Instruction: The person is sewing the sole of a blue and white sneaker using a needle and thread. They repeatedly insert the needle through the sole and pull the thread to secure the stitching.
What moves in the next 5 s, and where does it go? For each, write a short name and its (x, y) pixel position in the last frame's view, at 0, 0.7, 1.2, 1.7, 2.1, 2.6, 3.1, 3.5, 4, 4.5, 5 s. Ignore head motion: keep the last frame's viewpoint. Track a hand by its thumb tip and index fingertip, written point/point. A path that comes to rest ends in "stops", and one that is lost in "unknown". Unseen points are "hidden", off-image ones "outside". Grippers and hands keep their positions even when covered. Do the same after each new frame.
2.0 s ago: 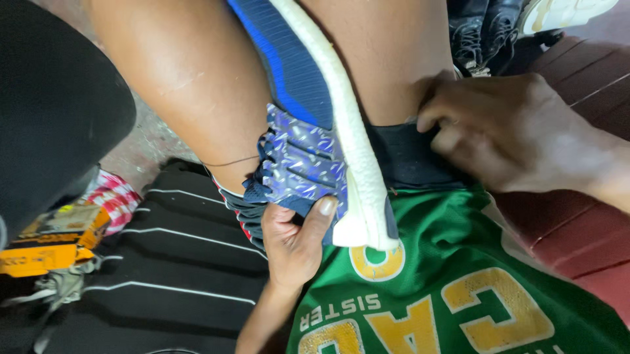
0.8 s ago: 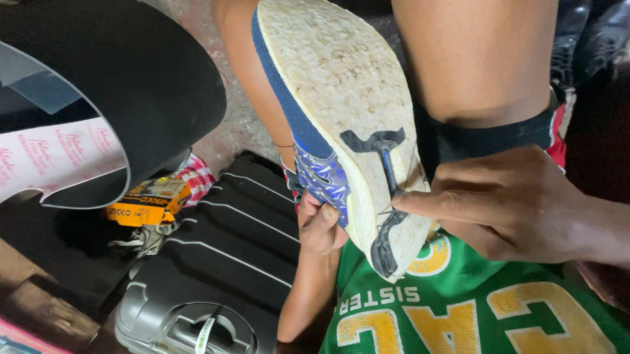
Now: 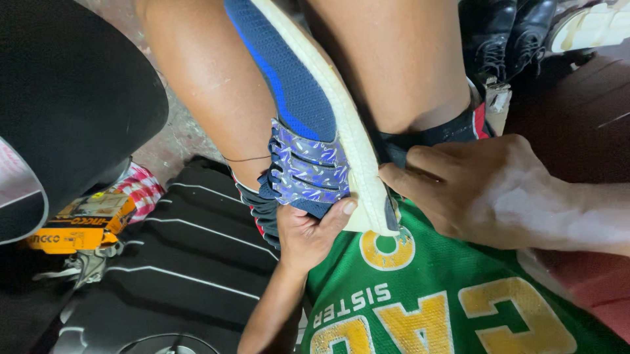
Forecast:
blue and white sneaker: (313, 123) (326, 130) (332, 130) (334, 126) (354, 128) (421, 118) (412, 125) (409, 144) (346, 144) (331, 144) (330, 133)
stitching awl needle: (384, 177) (397, 174) (390, 175) (385, 175) hidden hidden hidden hidden hidden hidden hidden
black thread: (248, 159) (248, 159) (248, 159) (248, 159) (252, 159) (264, 173) (283, 186) (286, 215) (250, 201) (250, 180) (250, 177)
left hand: (351, 202)/(346, 192) (348, 206)/(352, 186) (352, 221)/(355, 199) (355, 216)/(355, 197) (344, 239)/(329, 233) (321, 248)/(300, 247) (343, 268)/(320, 266) (444, 290)/(451, 277) (328, 294)/(321, 284) (332, 200)/(340, 214) (337, 198)/(341, 208)
right hand: (421, 193)/(390, 167) (434, 175)/(410, 167) (413, 175)/(402, 171) (396, 171)/(397, 177) (444, 147)/(441, 150) (496, 121)/(473, 126) (473, 125)/(442, 118) (457, 134)/(446, 135) (427, 163)/(421, 161) (417, 181)/(409, 171) (420, 183)/(408, 169)

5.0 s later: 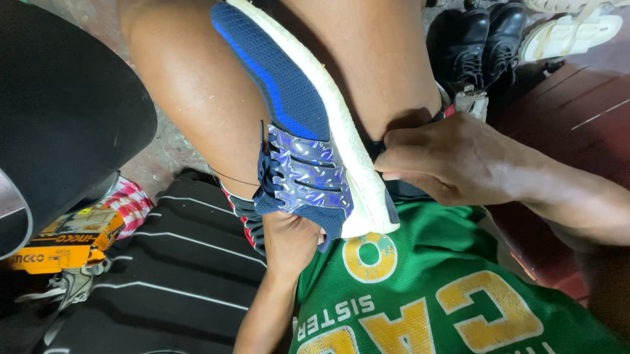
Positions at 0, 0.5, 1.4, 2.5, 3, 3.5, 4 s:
blue and white sneaker: (310, 133) (305, 136) (323, 134) (324, 131) (318, 125) (309, 139) (303, 125)
stitching awl needle: hidden hidden hidden hidden (414, 145) (446, 149) (440, 159)
black thread: (236, 180) (238, 183) (241, 187) (242, 183) (397, 153) (406, 165) (417, 167)
left hand: (322, 197)/(327, 206) (317, 212)/(326, 217) (327, 206)/(334, 213) (327, 203)/(332, 210) (321, 207)/(328, 209) (281, 233)/(278, 222) (435, 187)/(417, 152)
right hand: (399, 178)/(386, 164) (391, 182)/(383, 164) (384, 176)/(422, 151) (388, 181)/(417, 158) (404, 167)/(448, 138) (437, 164)/(471, 139) (433, 170)/(480, 143)

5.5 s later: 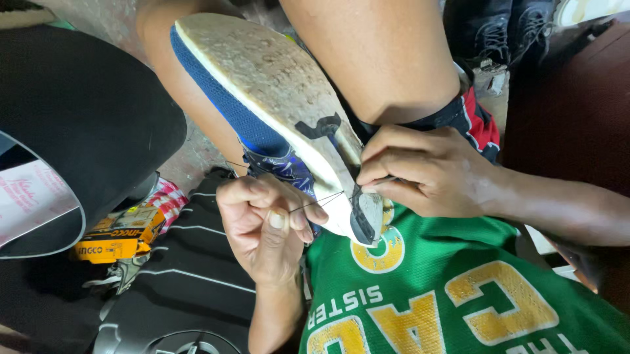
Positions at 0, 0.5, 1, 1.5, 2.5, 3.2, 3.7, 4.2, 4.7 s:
blue and white sneaker: (285, 128) (295, 126) (286, 123) (289, 123) (291, 152) (300, 152) (302, 149) (309, 145) (302, 148)
stitching awl needle: (379, 182) (417, 183) (417, 181) (411, 180) (401, 179) (394, 184) (390, 184) (396, 179) (398, 164)
black thread: (323, 200) (330, 200) (362, 212) (367, 204) (416, 103) (428, 107) (430, 113) (435, 106) (431, 113)
left hand: (278, 209)/(268, 194) (278, 210)/(262, 184) (387, 231)/(367, 152) (392, 227)/(356, 133) (297, 225)/(296, 210) (287, 220)/(302, 219) (247, 225)/(244, 246) (308, 226)/(303, 217) (318, 212)/(320, 218)
right hand: (369, 188)/(365, 178) (403, 218)/(401, 218) (388, 215)/(383, 206) (381, 194)/(361, 180) (387, 228)/(363, 157) (368, 231)/(354, 148) (363, 219)/(351, 147) (370, 221)/(360, 141) (434, 224)/(411, 130)

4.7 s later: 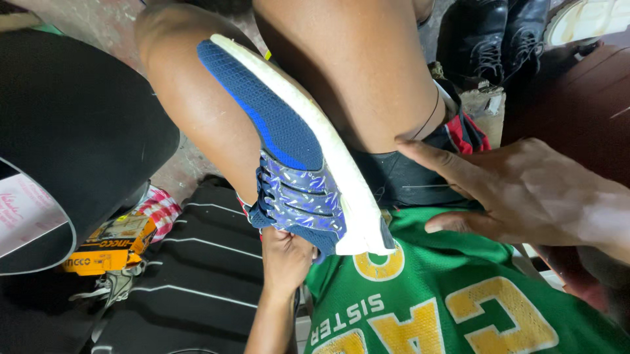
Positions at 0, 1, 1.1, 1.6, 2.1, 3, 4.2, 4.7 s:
blue and white sneaker: (300, 157) (310, 169) (309, 166) (319, 160) (290, 157) (291, 171) (297, 158) (305, 158)
stitching awl needle: (394, 175) (399, 142) (391, 141) (423, 120) (444, 145) (334, 248) (360, 191) (365, 190)
black thread: (425, 123) (409, 102) (406, 102) (417, 93) (398, 96) (363, 102) stops
left hand: (316, 220)/(319, 226) (330, 221)/(334, 215) (331, 221)/(333, 212) (324, 231)/(326, 217) (322, 229)/(314, 204) (294, 247)/(296, 194) (348, 221)/(340, 207) (345, 228)/(333, 200)
right hand: (430, 232)/(406, 140) (389, 161)/(401, 175) (381, 162)/(392, 176) (405, 141)/(413, 161) (525, 176)/(438, 150) (383, 253)/(342, 237) (399, 197)/(365, 179) (398, 197)/(372, 181)

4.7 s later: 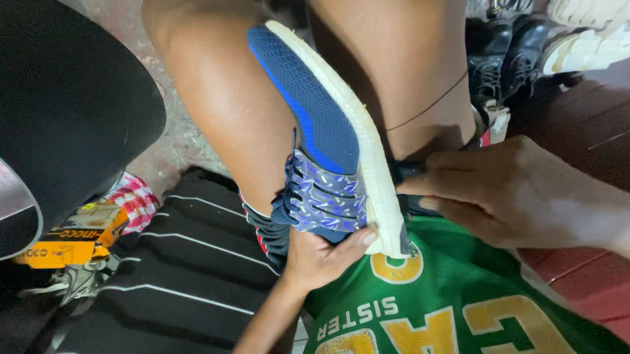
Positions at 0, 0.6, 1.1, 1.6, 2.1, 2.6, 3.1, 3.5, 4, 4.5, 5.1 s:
blue and white sneaker: (333, 152) (335, 146) (335, 148) (351, 149) (351, 145) (460, 123) (457, 99) (419, 117) (355, 137) (335, 156) (332, 154)
black thread: (429, 106) (429, 106) (429, 106) (429, 106) (429, 106) (263, 276) (308, 224) (275, 259) (485, 108) (438, 94) (429, 92)
left hand: (367, 230)/(358, 200) (351, 227)/(355, 205) (352, 233)/(356, 213) (360, 243)/(359, 227) (356, 232)/(361, 208) (248, 276)/(265, 253) (292, 241)/(287, 232) (405, 280)/(409, 264) (307, 271)/(308, 273) (330, 205)/(339, 218) (337, 208)/(342, 210)
right hand: (434, 204)/(408, 185) (429, 186)/(416, 182) (414, 194)/(404, 187) (399, 192)/(392, 183) (418, 189)/(415, 183) (518, 125)/(479, 119) (488, 126)/(454, 126) (463, 123)/(452, 126) (426, 172)/(422, 171) (412, 191)/(409, 185) (412, 206)/(406, 193)

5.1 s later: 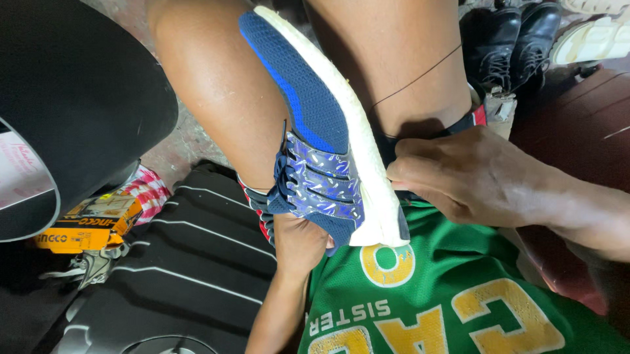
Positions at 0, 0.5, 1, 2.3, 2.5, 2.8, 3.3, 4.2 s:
blue and white sneaker: (327, 143) (333, 136) (341, 137) (351, 132) (340, 133) (335, 128) (326, 123) (327, 127)
stitching awl needle: hidden hidden hidden (486, 153) (481, 158) (452, 187) (527, 168) hidden
black thread: (418, 77) (421, 76) (426, 78) (441, 168) (453, 168) (449, 201) (469, 188) (403, 174)
left hand: (333, 196)/(337, 198) (334, 198)/(337, 201) (334, 205)/(341, 213) (373, 232)/(365, 228) (453, 198)/(439, 173) (417, 187)/(418, 181) (416, 204)/(440, 138) (431, 209)/(395, 113)
right hand: (404, 191)/(398, 179) (401, 187)/(401, 174) (410, 197)/(409, 168) (461, 168)/(518, 147) (455, 173)/(510, 149) (440, 218)/(450, 169) (485, 195)/(479, 190) (478, 167)/(448, 138)

